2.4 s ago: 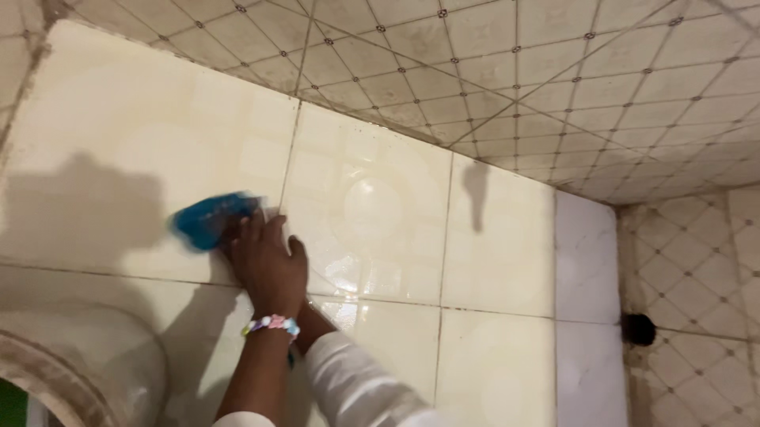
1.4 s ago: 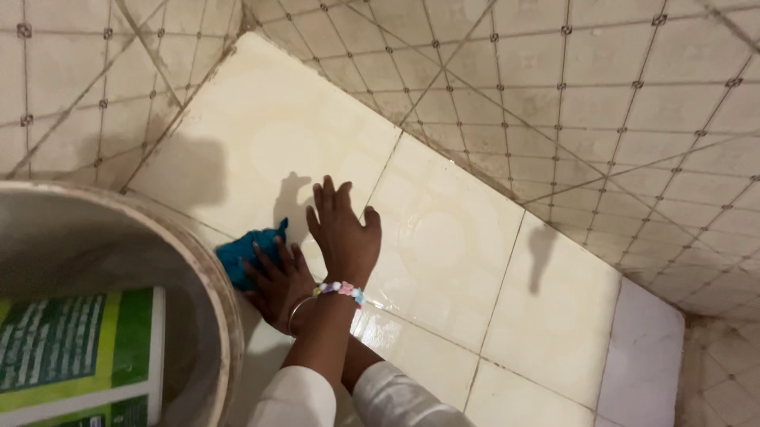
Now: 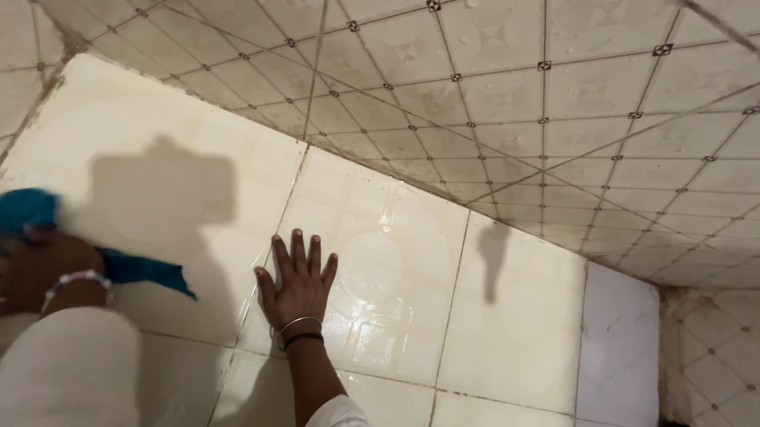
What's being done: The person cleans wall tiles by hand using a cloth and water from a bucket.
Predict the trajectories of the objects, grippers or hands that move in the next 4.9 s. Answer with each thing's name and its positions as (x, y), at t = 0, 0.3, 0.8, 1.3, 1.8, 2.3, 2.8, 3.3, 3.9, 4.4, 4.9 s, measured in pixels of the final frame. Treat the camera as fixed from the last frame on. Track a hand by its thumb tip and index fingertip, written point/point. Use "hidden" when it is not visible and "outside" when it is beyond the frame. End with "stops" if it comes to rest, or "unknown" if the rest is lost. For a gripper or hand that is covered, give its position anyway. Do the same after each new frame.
teal blue cloth: (42, 231) (100, 225) (189, 226) (255, 167) (95, 132) (349, 174) (479, 257) (461, 273) (440, 249) (436, 281) (279, 270)
left hand: (191, 217)/(137, 193) (228, 235)/(182, 213) (186, 257)/(179, 243) (176, 249)/(127, 233) (190, 239)/(149, 222) (191, 230)/(144, 214) (237, 243)/(226, 210) (283, 237)/(276, 201) (271, 234)/(268, 203) (268, 236)/(261, 205) (259, 245)/(257, 216)
right hand: (259, 266)/(279, 236) (264, 267)/(282, 236) (205, 263)/(214, 220) (236, 198)/(232, 163) (67, 175)/(55, 128) (334, 198)/(338, 168) (467, 246)/(490, 232) (432, 252)/(462, 249) (413, 246)/(440, 240) (421, 299)/(436, 285) (236, 314)/(257, 283)

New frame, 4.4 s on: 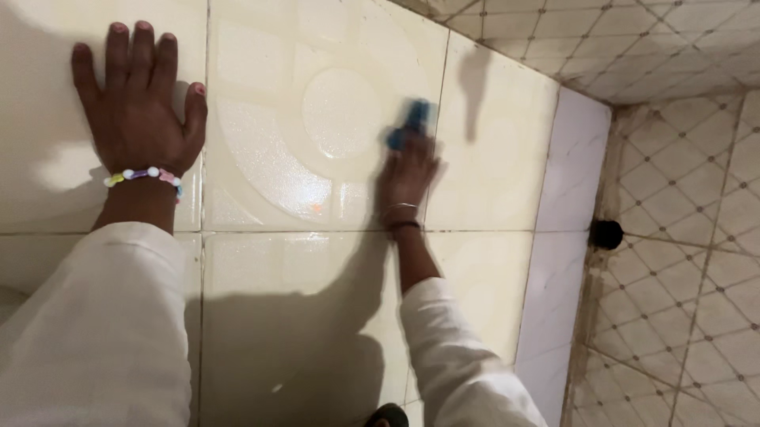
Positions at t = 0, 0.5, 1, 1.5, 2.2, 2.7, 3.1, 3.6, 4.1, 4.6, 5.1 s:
teal blue cloth: (410, 128) (223, 136) (476, 221) (436, 173) (417, 139) (533, 144) (482, 61) (539, 211) (530, 248) (545, 325) (573, 310)
left hand: (193, 85)/(164, 38) (183, 101)/(163, 58) (202, 97)/(190, 55) (443, 198)/(442, 164) (437, 165)/(426, 122) (431, 175)/(427, 137) (427, 173)/(421, 134) (425, 174)/(422, 134) (380, 216)/(400, 172) (517, 353)/(571, 300) (569, 330)/(561, 302)
right hand: (396, 150)/(410, 133) (185, 199)/(198, 157) (447, 225)/(467, 212) (420, 208)/(426, 189) (403, 188)/(408, 156) (504, 154)/(520, 138) (470, 90)/(469, 80) (530, 216)/(545, 208) (553, 254)/(547, 238) (548, 344)/(565, 310) (577, 347)/(570, 326)

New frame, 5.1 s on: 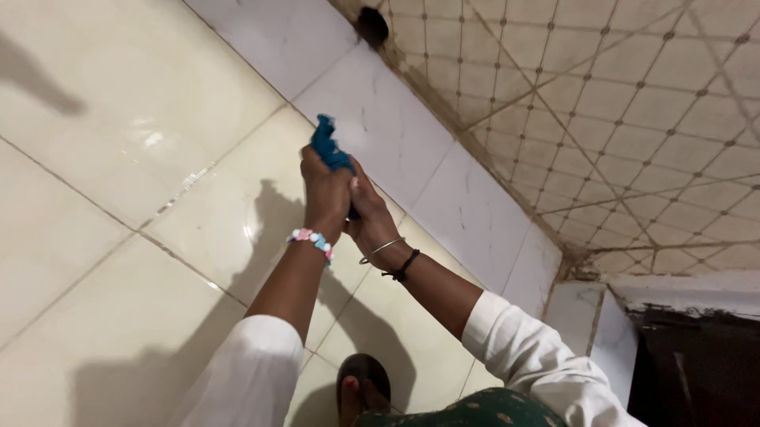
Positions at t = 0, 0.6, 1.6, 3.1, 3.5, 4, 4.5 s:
teal blue cloth: (331, 152) (422, 112) (364, 127) outside outside (281, 216) outside
left hand: (346, 171)/(329, 152) (396, 130)/(431, 107) (360, 139)/(355, 132) outside outside outside outside/(32, 400)
right hand: (356, 180)/(346, 165) (407, 134)/(401, 135) (365, 126)/(367, 118) outside outside (254, 232)/(273, 214) outside

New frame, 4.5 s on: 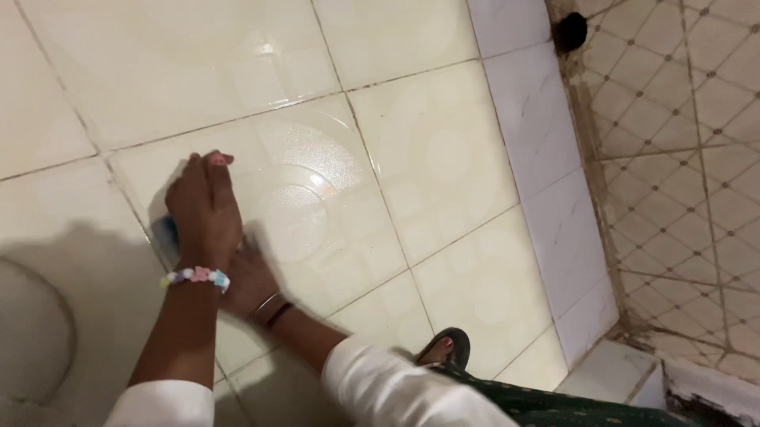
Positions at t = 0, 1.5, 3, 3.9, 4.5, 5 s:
teal blue cloth: (170, 236) (346, 207) (320, 131) (417, 191) (551, 173) (536, 89)
left hand: (213, 156)/(230, 163) (186, 167)/(203, 165) (381, 140)/(365, 108) (374, 184)/(357, 108) (433, 188)/(446, 128) (471, 191)/(465, 120)
right hand: (215, 272)/(205, 250) (400, 207)/(393, 189) (318, 168)/(325, 121) (421, 222)/(411, 200) (533, 169)/(555, 160) (521, 92)/(550, 89)

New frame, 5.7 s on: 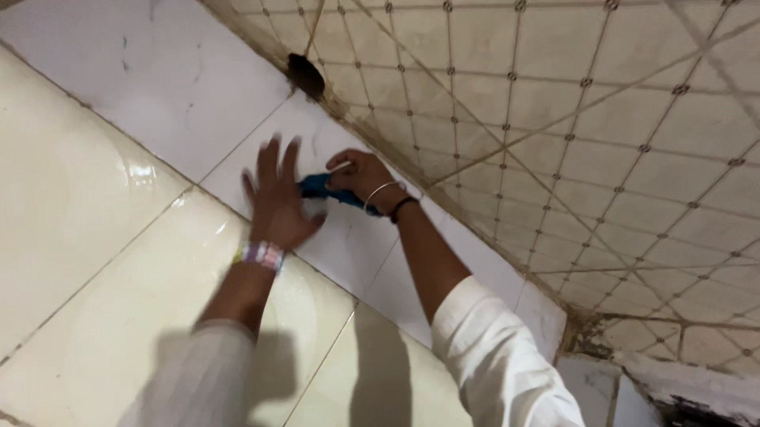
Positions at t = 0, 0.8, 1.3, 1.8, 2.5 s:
teal blue cloth: (330, 190) (365, 150) hidden hidden (403, 188)
left hand: (322, 215)/(295, 149) (301, 179)/(352, 129) (344, 171)/(347, 157) (349, 181)/(348, 171) (377, 195)/(380, 158)
right hand: (330, 182)/(331, 170) (353, 163)/(354, 162) (334, 196)/(351, 192) (343, 177)/(353, 166) (403, 215)/(427, 192)

